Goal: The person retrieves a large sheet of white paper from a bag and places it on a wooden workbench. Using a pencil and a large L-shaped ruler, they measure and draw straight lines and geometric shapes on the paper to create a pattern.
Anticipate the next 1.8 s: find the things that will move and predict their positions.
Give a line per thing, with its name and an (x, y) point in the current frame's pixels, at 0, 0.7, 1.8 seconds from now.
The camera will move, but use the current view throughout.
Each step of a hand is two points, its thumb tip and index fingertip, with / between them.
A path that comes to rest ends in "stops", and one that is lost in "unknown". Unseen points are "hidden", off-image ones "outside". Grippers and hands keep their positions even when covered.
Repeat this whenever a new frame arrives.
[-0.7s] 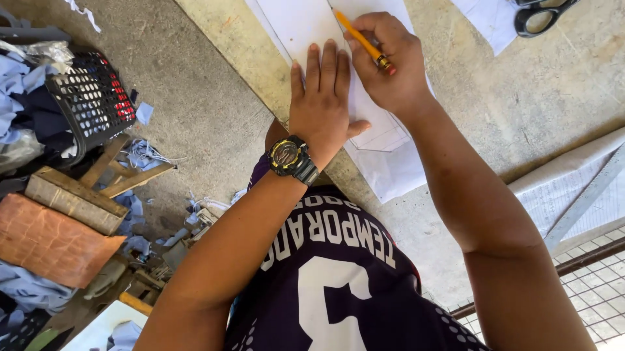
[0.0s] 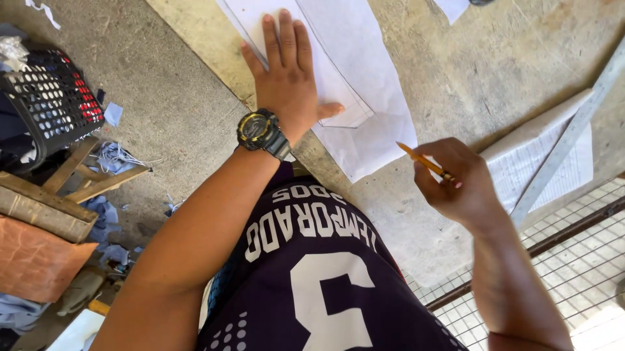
orange pencil: (428, 164) (371, 100) hidden
curved white paper pattern strip: (288, 15) outside hidden
left hand: (342, 108)/(297, 22) (238, 66)/(211, 27) outside
right hand: (417, 162)/(413, 157) (325, 124)/(355, 98) (583, 206)/(596, 194)

